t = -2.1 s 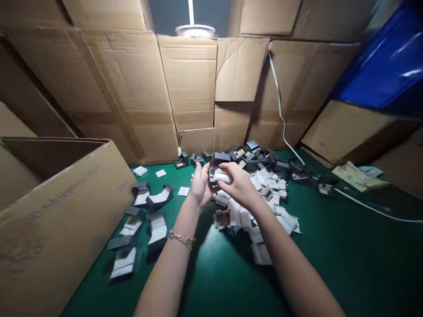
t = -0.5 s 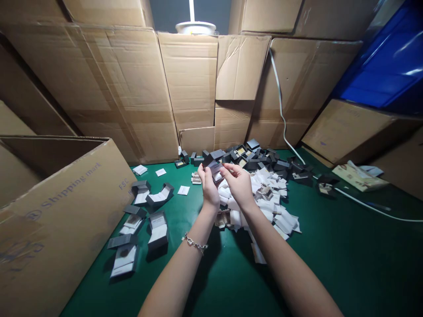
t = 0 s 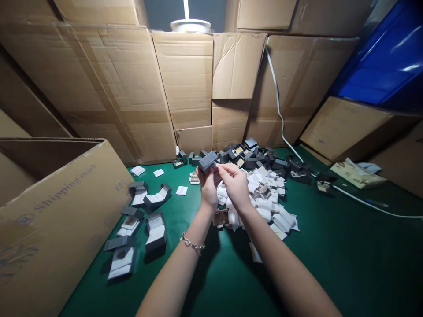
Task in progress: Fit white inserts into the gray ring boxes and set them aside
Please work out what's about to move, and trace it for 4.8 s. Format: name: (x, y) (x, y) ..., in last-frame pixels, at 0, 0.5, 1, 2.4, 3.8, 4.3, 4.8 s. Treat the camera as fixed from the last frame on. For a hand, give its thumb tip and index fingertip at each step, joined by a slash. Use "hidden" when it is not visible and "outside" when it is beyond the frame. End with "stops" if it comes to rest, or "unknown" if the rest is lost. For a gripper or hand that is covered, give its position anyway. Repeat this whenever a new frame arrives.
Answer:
gray hinged ring box: (209, 163) (215, 163) (213, 173) (214, 174) (204, 167) (199, 166) (203, 166)
white padded ring insert: (215, 170) (223, 164) (221, 163) (219, 163) (215, 174) (209, 174) (211, 175)
left hand: (210, 165)/(208, 164) (222, 166)/(217, 163) (228, 173)/(224, 164) (231, 175)/(227, 166) (216, 164)/(213, 167) (209, 163)/(208, 166) (208, 165)/(210, 168)
right hand: (218, 167)/(214, 167) (225, 163)/(225, 158) (228, 165)/(225, 156) (227, 164)/(224, 158) (221, 166)/(217, 160) (275, 178)/(273, 173) (273, 179)/(270, 180)

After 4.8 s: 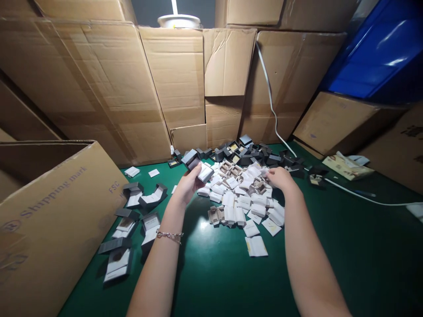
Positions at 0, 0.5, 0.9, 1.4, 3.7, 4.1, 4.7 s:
gray hinged ring box: (197, 165) (209, 167) (216, 167) (219, 173) (119, 272) stops
white padded ring insert: (205, 173) (212, 172) (220, 175) (223, 180) (127, 282) stops
white lid insert: (266, 173) (250, 153) (230, 161) (219, 168) (120, 274) stops
left hand: (202, 164)/(204, 166) (210, 169)/(211, 170) (220, 173)/(220, 172) (223, 175)/(219, 179) unknown
right hand: (267, 175)/(264, 176) (251, 155)/(250, 150) (234, 157)/(228, 148) (226, 167)/(219, 166) (160, 231)/(151, 214) (214, 178)/(208, 173) (247, 158)/(257, 155)

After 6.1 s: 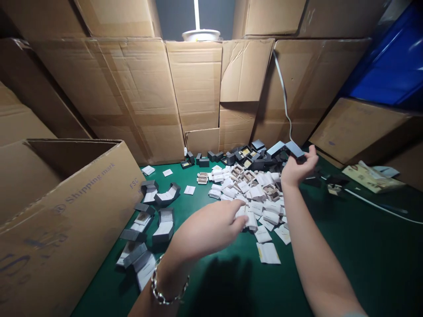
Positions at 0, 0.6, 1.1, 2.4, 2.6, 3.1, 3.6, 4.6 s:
gray hinged ring box: (295, 152) (225, 180) (213, 171) (215, 172) (215, 174) stops
flat white liner: hidden hidden (230, 175) (233, 166) (228, 163) (216, 165) (214, 174) (217, 170)
left hand: (248, 214)/(247, 210) (222, 168)/(224, 169) (205, 159)/(216, 163) (206, 163)/(220, 164) (207, 164)/(220, 166) (205, 165)/(218, 167) (207, 165)/(219, 169) (211, 161)/(219, 164)
right hand: (293, 154)/(298, 150) (232, 173)/(228, 169) (230, 182)/(229, 174) (236, 168)/(238, 168) (231, 167)/(233, 170) (228, 172)/(223, 170) (220, 180)/(218, 185) (222, 185)/(215, 180)

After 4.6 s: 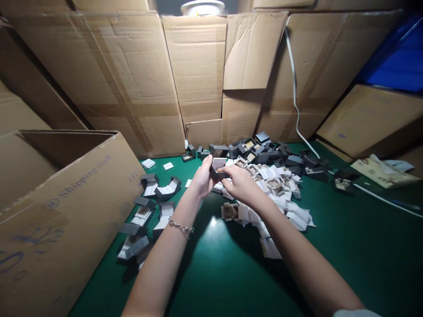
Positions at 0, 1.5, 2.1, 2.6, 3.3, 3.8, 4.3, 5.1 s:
gray hinged ring box: (217, 170) (199, 164) (206, 163) (214, 165) (218, 165) (230, 168) (228, 163) (216, 167)
flat white liner: (219, 164) (203, 166) (208, 165) (215, 167) (219, 167) (236, 172) (229, 168) hidden
white padded ring insert: hidden hidden (230, 176) (239, 162) (234, 162) (251, 149) (243, 155) (224, 171)
left hand: (213, 154)/(221, 157) (202, 159)/(200, 157) (207, 170)/(204, 155) (213, 171)/(210, 163) (204, 153)/(220, 155) (220, 163)/(232, 169) (227, 163)/(226, 162) (215, 158)/(216, 159)
right hand: (224, 179)/(216, 174) (234, 174)/(233, 165) (229, 183)/(225, 173) (235, 169)/(232, 152) (234, 172)/(230, 152) (244, 158)/(267, 136) (235, 161)/(258, 140) (227, 179)/(220, 165)

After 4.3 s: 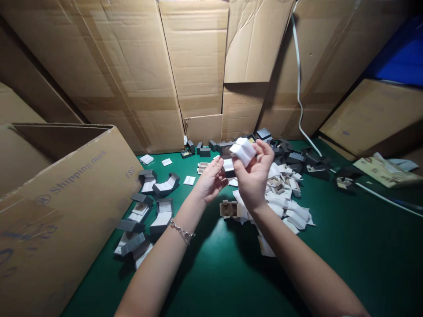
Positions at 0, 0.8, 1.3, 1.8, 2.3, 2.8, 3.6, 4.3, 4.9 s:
gray hinged ring box: (227, 159) (215, 164) (218, 169) (218, 167) (211, 162) (206, 157) (210, 159) (213, 165) (212, 166)
white padded ring insert: (243, 151) (222, 168) (222, 172) (220, 174) (214, 166) (210, 167) (213, 166) (217, 174) (215, 176)
left hand: (226, 159)/(225, 159) (214, 154)/(215, 155) (219, 159)/(216, 157) (216, 159)/(218, 159) (205, 154)/(211, 151) (201, 153)/(200, 148) (205, 154)/(204, 150) (216, 164)/(213, 155) (214, 163)/(211, 156)
right hand: (235, 158)/(259, 136) (225, 176)/(218, 162) (226, 177)/(215, 162) (220, 181)/(211, 163) (222, 165)/(217, 158) (217, 166)/(212, 158) (220, 164)/(218, 157) (222, 165)/(222, 169) (220, 172)/(211, 168)

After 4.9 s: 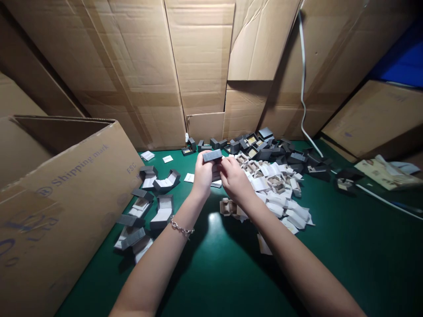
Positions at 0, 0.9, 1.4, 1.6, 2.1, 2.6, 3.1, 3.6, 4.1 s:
gray hinged ring box: (213, 164) (224, 161) (223, 161) (221, 160) (218, 157) (223, 160) (225, 165) (221, 163) (186, 143)
white padded ring insert: (216, 173) (224, 170) (223, 172) (223, 172) (222, 167) (224, 170) (224, 173) (223, 172) (195, 151)
left hand: (216, 160)/(212, 153) (220, 170)/(215, 147) (220, 170)/(221, 147) (219, 165)/(222, 147) (217, 155)/(216, 147) (226, 156)/(224, 153) (228, 162)/(228, 161) (225, 161)/(224, 160) (190, 142)/(188, 143)
right hand: (221, 170)/(213, 165) (229, 167)/(217, 166) (221, 165)/(213, 162) (222, 165)/(215, 162) (230, 160)/(230, 153) (225, 159)/(225, 158) (225, 159)/(227, 159) (226, 156)/(223, 157) (246, 157)/(242, 155)

